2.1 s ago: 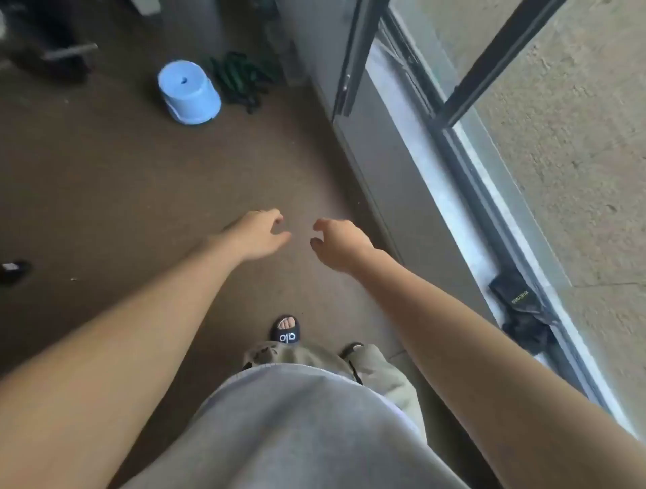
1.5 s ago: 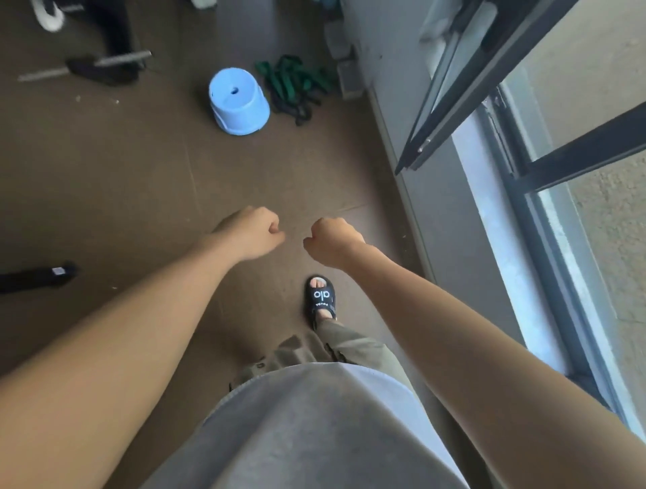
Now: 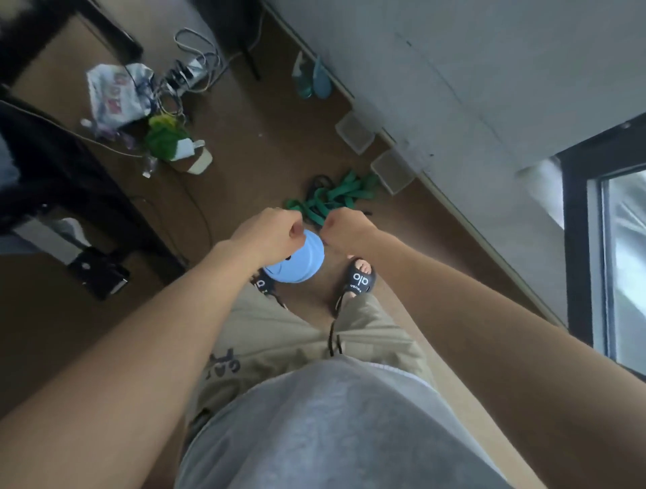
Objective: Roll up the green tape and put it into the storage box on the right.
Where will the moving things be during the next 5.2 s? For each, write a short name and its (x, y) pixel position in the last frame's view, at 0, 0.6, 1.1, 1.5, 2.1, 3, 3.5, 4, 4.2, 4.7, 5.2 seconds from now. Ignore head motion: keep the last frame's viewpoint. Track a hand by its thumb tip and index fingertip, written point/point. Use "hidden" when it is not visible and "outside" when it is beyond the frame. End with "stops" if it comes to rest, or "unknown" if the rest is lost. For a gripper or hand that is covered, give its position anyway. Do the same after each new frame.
green flat elastic tape: (333, 197) (333, 197) (333, 197) (333, 197) (333, 197) (338, 189) (351, 174) (358, 166) (360, 162) (349, 161) (358, 160)
left hand: (297, 234)/(299, 237) (286, 138)/(285, 137) (297, 165)/(303, 160) (312, 187)/(318, 182) (333, 174)/(342, 168) (329, 182)/(345, 162) (353, 163)/(361, 152) (367, 161)/(375, 152) (372, 154)/(376, 151) (363, 155)/(366, 146) (363, 155)/(373, 147)
right hand: (334, 233)/(336, 239) (320, 158)/(318, 166) (305, 180)/(308, 186) (322, 194)/(323, 196) (331, 185)/(343, 184) (345, 167)/(348, 170) (355, 143)/(358, 143) (377, 136)/(378, 137) (388, 141)/(385, 143) (370, 146)/(377, 144) (382, 145)/(382, 142)

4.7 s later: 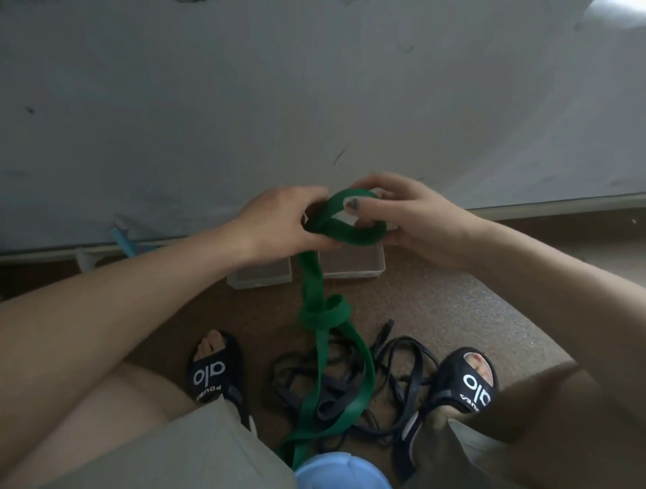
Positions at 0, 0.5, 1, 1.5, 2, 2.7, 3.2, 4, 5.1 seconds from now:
green flat elastic tape: (314, 287) (328, 269) (308, 272) (320, 291) (346, 271) (323, 287) (337, 277) (316, 296) (325, 286)
left hand: (348, 239)/(332, 224) (345, 240)/(343, 213) (347, 223)/(330, 211) (357, 248)/(365, 223) (364, 262)/(370, 218) (351, 247)/(356, 216) (362, 252)/(373, 204) (362, 237)/(358, 206) (352, 242)/(358, 208)
right hand: (350, 206)/(346, 198) (372, 175)/(365, 172) (406, 191)/(394, 187) (335, 199)/(327, 188) (376, 165)/(374, 169) (352, 191)/(345, 192) (352, 182)/(358, 181) (342, 188)/(341, 206) (350, 191)/(357, 188)

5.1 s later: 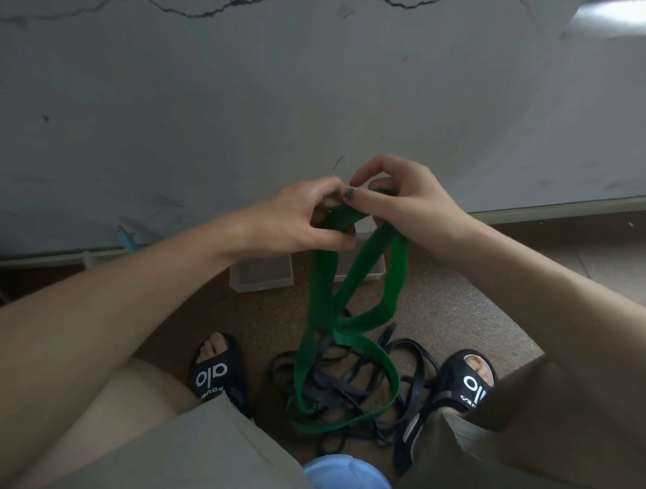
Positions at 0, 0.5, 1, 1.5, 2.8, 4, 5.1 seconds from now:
green flat elastic tape: (325, 282) (331, 271) (345, 271) (317, 255) (331, 214) (349, 203) (364, 209)
left hand: (351, 239)/(356, 208) (356, 229)/(359, 211) (364, 260)/(372, 219) (343, 228)/(361, 200) (351, 225)/(349, 210) (343, 243)/(352, 217) (349, 230)/(359, 226)
right hand: (348, 190)/(354, 188) (381, 167)/(374, 197) (362, 169)/(371, 172) (379, 171)/(356, 195) (387, 176)/(377, 199) (380, 171)/(383, 178) (372, 165)/(384, 200)

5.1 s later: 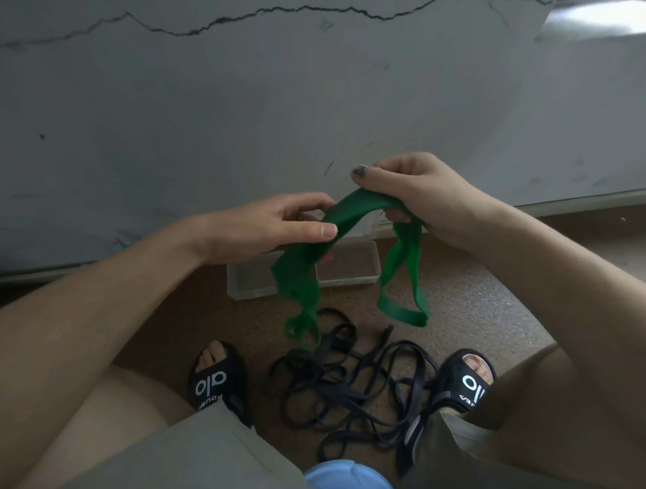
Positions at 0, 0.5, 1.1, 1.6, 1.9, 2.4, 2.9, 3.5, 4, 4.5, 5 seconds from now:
green flat elastic tape: (348, 212) (329, 227) (346, 209) (349, 219) (353, 235) (363, 251) (363, 249) (360, 216) (365, 170) (378, 152) (386, 154)
left hand: (334, 232)/(346, 229) (348, 250)/(340, 233) (328, 249)/(315, 243) (312, 243)/(322, 235) (302, 236)/(310, 233) (319, 248)/(322, 247) (323, 252)/(327, 249) (313, 260)/(310, 252) (303, 219)/(304, 239) (343, 244)/(320, 217) (339, 251)/(362, 237)
right hand: (354, 169)/(368, 202) (324, 218)/(354, 237) (371, 186)/(383, 210) (366, 199)/(373, 219) (370, 227)/(353, 232) (332, 234)/(344, 254) (335, 224)/(345, 251) (349, 205)/(378, 205) (390, 163)/(399, 172) (398, 145)/(391, 161) (394, 146)/(389, 156)

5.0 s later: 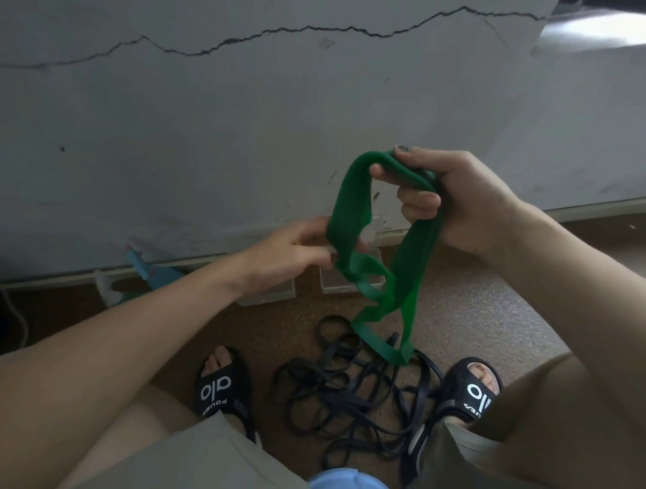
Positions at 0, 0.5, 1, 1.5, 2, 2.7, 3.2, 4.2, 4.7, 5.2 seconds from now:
green flat elastic tape: (384, 163) (390, 158) (383, 195) (380, 188) (381, 192) (387, 180) (390, 176) (394, 179) (396, 226) (390, 216)
left hand: (340, 257)/(362, 243) (296, 290)/(314, 263) (287, 190)/(305, 185) (264, 212)/(256, 220) (265, 261)/(276, 233) (249, 220)/(249, 218) (272, 227)/(254, 230) (267, 276)/(278, 247) (342, 273)/(345, 207) (360, 257)/(365, 231)
right hand: (391, 156)/(386, 166) (418, 140)/(420, 149) (395, 197)/(392, 207) (407, 180)/(395, 189) (416, 171)/(400, 180) (415, 171)/(401, 179) (421, 166)/(405, 175) (419, 169)/(409, 180) (377, 217)/(396, 216) (376, 204)/(396, 204)

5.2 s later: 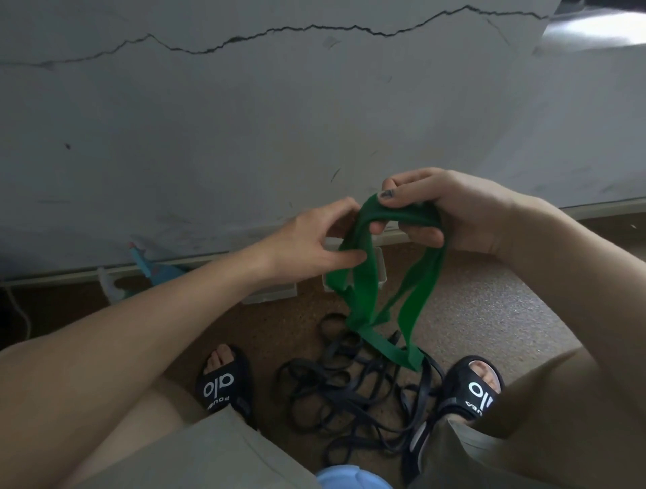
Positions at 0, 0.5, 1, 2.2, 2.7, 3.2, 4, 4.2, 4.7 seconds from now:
green flat elastic tape: (394, 214) (379, 219) (387, 235) (385, 250) (366, 281) (379, 216) (388, 211) (388, 231) (339, 301)
left hand: (363, 255)/(368, 228) (341, 243)/(332, 239) (280, 255)/(283, 244) (304, 261)/(313, 241) (333, 262)/(329, 242) (298, 261)/(304, 251) (278, 218)/(263, 221) (263, 215)/(274, 191) (317, 246)/(327, 211)
right hand: (381, 201)/(401, 201) (387, 210)/(408, 214) (407, 233)/(428, 235) (344, 232)/(362, 247) (321, 243)/(330, 276) (366, 199)/(362, 229) (394, 199)/(410, 222) (385, 222)/(392, 245) (343, 221)/(344, 233)

